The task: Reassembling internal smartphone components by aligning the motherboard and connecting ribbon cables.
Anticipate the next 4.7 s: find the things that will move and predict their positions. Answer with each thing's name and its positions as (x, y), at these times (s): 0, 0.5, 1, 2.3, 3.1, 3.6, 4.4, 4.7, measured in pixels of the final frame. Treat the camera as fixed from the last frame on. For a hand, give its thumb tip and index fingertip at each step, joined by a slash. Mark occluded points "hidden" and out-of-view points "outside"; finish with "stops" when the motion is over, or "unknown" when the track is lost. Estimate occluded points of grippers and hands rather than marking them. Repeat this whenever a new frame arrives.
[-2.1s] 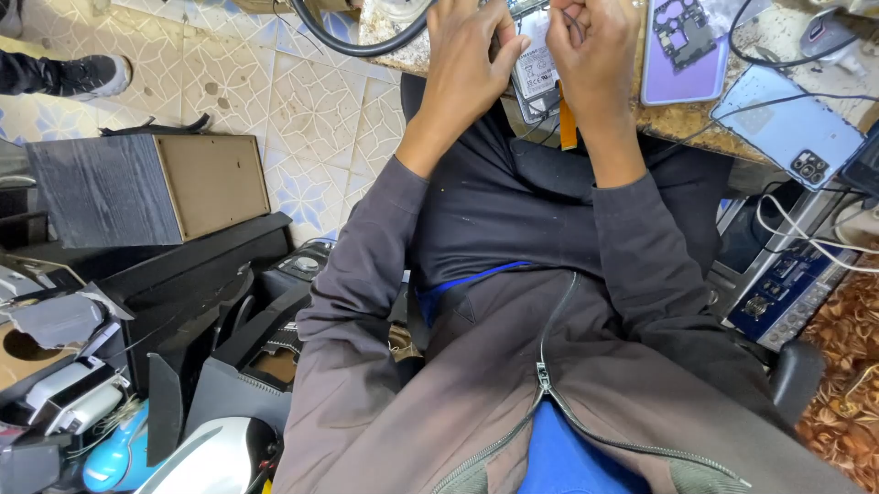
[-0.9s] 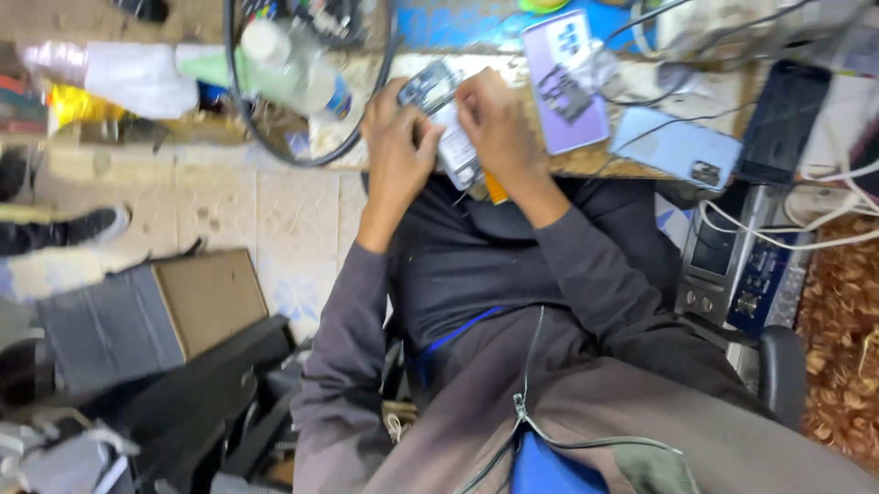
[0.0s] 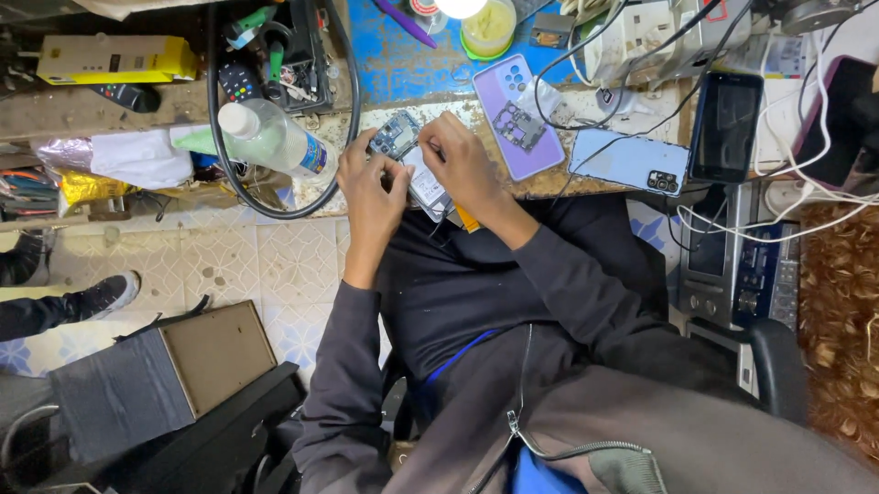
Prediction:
opened smartphone with exposed motherboard and battery: (416, 166) (417, 167) (416, 164) (411, 170) (411, 170) (419, 166) (442, 166) (439, 165)
left hand: (413, 167)/(397, 181) (411, 166)/(397, 181) (410, 166)/(397, 180) (407, 171)/(393, 184) (407, 172)/(392, 185) (411, 168)/(400, 182) (432, 165)/(420, 178) (430, 165)/(417, 176)
right hand: (425, 143)/(421, 143) (426, 142)/(421, 141) (425, 140)/(421, 138) (421, 141)/(421, 149) (422, 143)/(420, 150) (429, 144)/(423, 143) (453, 144)/(449, 142) (453, 143)/(449, 143)

